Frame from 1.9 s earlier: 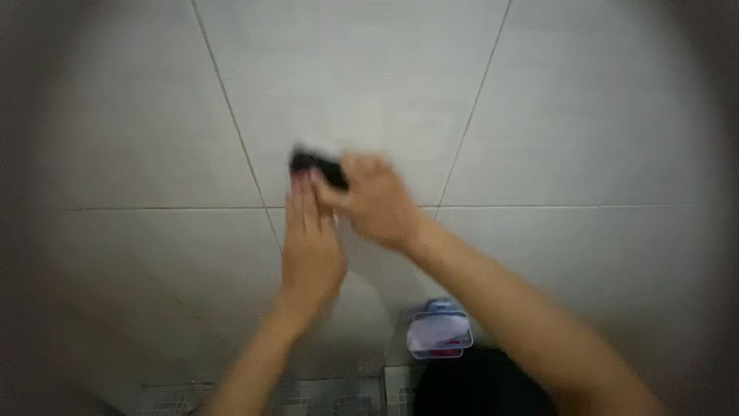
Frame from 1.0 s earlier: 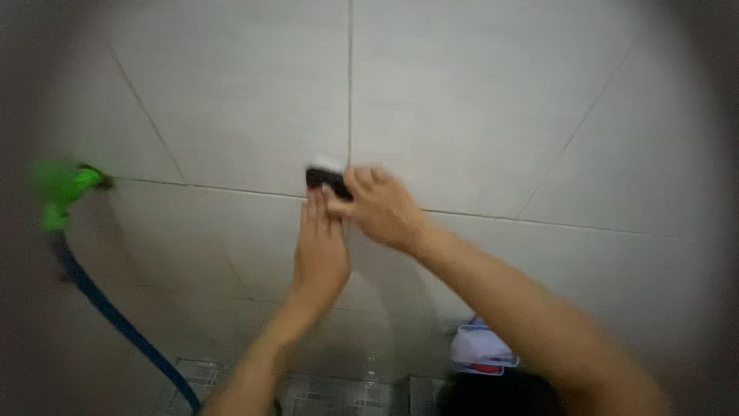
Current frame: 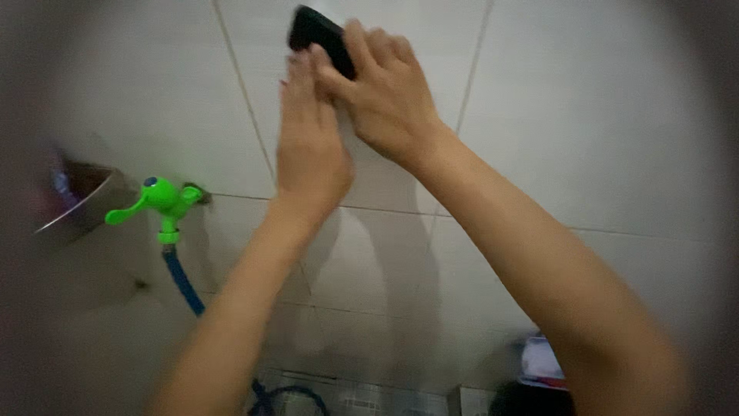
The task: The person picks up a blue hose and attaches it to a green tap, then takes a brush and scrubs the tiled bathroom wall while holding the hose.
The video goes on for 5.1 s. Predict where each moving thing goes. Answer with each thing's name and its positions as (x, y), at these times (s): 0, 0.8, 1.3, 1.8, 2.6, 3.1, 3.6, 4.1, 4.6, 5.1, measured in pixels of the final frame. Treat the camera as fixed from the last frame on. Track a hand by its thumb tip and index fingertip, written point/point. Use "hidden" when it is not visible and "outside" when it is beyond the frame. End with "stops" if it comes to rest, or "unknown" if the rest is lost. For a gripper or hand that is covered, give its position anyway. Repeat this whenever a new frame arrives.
black scrub brush with white bristles: (328, 43) (306, 111) (248, 88) (197, 160) (172, 184) (214, 211) (211, 212) (185, 210) (211, 200) (212, 199)
left hand: (328, 122)/(317, 67) (325, 181)/(300, 128) (293, 179)/(253, 116) (175, 184)/(158, 162) (149, 206)/(132, 178) (166, 208)/(158, 190) (148, 190)/(146, 184) (167, 210)/(162, 195) (180, 206)/(176, 197) (172, 199)/(170, 194)
right hand: (344, 85)/(318, 54) (325, 145)/(301, 121) (274, 131)/(250, 110) (225, 186)/(195, 172) (192, 206)/(171, 199) (231, 233)/(199, 219) (218, 227)/(189, 211) (210, 222)/(199, 198) (231, 210)/(226, 194) (231, 206)/(230, 190)

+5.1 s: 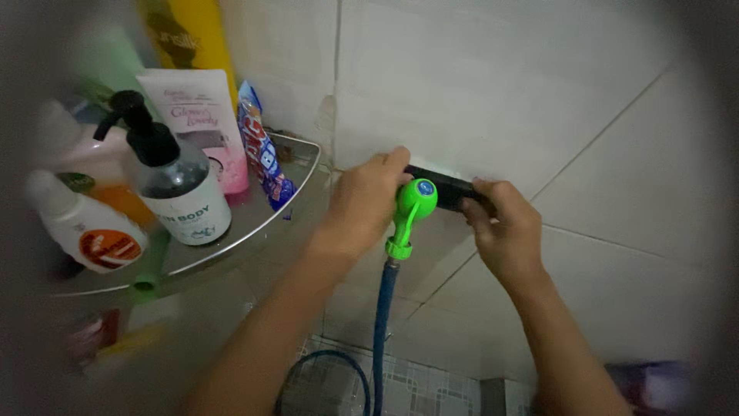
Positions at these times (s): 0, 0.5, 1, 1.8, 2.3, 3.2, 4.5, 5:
black scrub brush with white bristles: (448, 190) (393, 342) (393, 342) (393, 342) (393, 342) (393, 342) (402, 378) (431, 383)
left hand: (397, 176)/(394, 168) (405, 102)/(403, 100) (345, 253)/(351, 236) (401, 413)/(399, 384) (404, 411)/(403, 384) (376, 389)/(377, 367) (395, 397)/(388, 399) (415, 408)/(406, 389)
right hand: (463, 202)/(473, 185) (525, 60)/(525, 61) (452, 254)/(452, 238) (456, 405)/(455, 395) outside/(440, 410) (389, 389)/(392, 372) (391, 397)/(400, 386) (415, 389)/(419, 386)

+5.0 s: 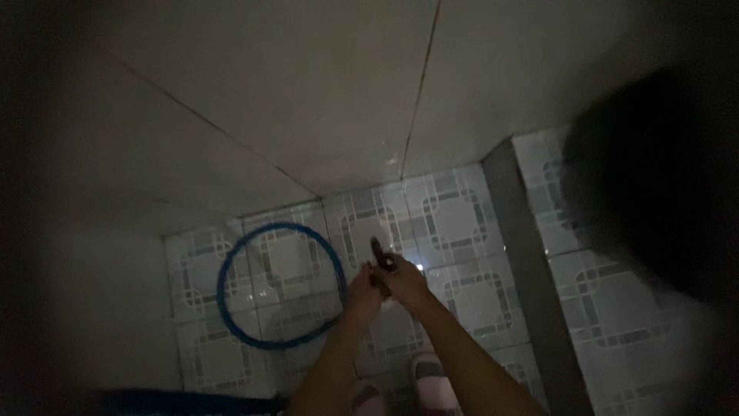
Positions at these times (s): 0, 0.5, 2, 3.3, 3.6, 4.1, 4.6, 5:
black scrub brush with white bristles: (381, 257) (384, 236) hidden hidden hidden hidden hidden hidden
left hand: (387, 285)/(373, 264) (389, 249)/(392, 241) unknown
right hand: (373, 266)/(385, 255) (377, 246)/(384, 233) unknown

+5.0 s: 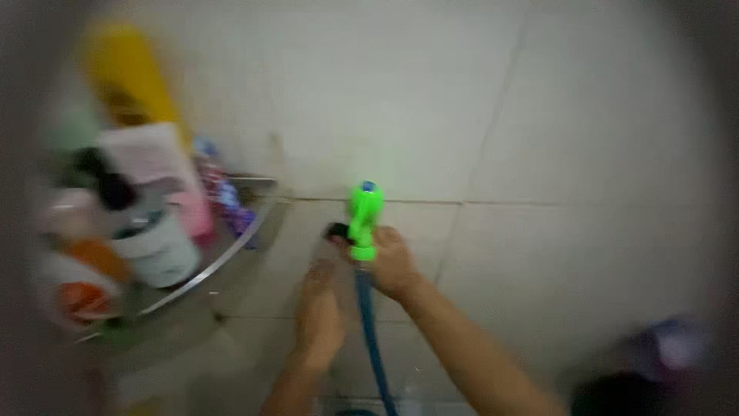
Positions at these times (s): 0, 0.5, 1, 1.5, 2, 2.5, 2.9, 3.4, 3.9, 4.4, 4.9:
black scrub brush with white bristles: (344, 235) (424, 206) (521, 196) (579, 188) (611, 198) (737, 192) outside outside outside outside outside
left hand: (329, 294)/(329, 257) (424, 278)/(415, 234) (487, 231)/(502, 189) (557, 218)/(562, 179) (604, 227)/(626, 188) (688, 234)/(721, 193) (732, 242)/outside (737, 251)/outside outside outside (731, 258)/outside
right hand: (353, 253)/(342, 242) (412, 218)/(411, 200) (508, 207)/(511, 201) (566, 195)/(572, 186) (594, 205)/(608, 193) (701, 199)/outside outside outside outside outside outside

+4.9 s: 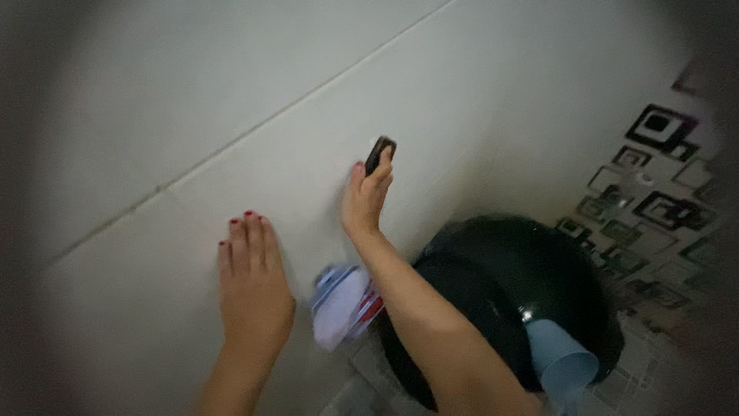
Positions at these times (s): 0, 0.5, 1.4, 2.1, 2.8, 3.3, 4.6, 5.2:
black scrub brush with white bristles: (379, 158) (372, 124) (251, 194) (297, 158) (245, 273) (217, 261) outside outside
left hand: (269, 271)/(259, 221) (270, 271)/(258, 227) (234, 281)/(210, 235) (211, 289)/(195, 239) (204, 308)/(191, 252) (187, 333)/(171, 278) (87, 387)/outside (51, 391)/outside
right hand: (357, 167)/(384, 151) (340, 146)/(367, 122) (247, 212)/(238, 191) (274, 191)/(285, 163) (235, 281)/(224, 266) (217, 280)/(193, 265) outside outside

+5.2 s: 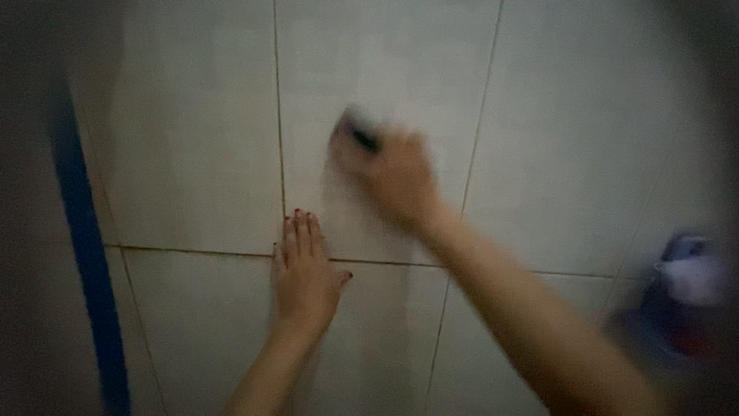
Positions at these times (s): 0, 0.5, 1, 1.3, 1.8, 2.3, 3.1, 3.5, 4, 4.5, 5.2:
black scrub brush with white bristles: (364, 135) (337, 144) (307, 182) (304, 92) (332, 71) (319, 118) (261, 142) (248, 55) (229, 94) (190, 74) (155, 26)
left hand: (351, 278)/(308, 219) (338, 249)/(278, 209) (350, 259)/(280, 217) (354, 267)/(288, 222) (355, 293)/(299, 240) (322, 257)/(290, 207) (251, 230)/(232, 167) (233, 197)/(220, 128) (195, 200)/(155, 146) (216, 170)/(157, 127) (207, 173)/(160, 117)
right hand: (356, 169)/(340, 146) (342, 176)/(322, 156) (321, 219)/(288, 192) (328, 126)/(284, 101) (342, 106)/(311, 82) (326, 149)/(298, 133) (279, 173)/(249, 152) (258, 82)/(221, 55) (237, 137)/(236, 119) (195, 107)/(183, 81) (170, 53)/(144, 35)

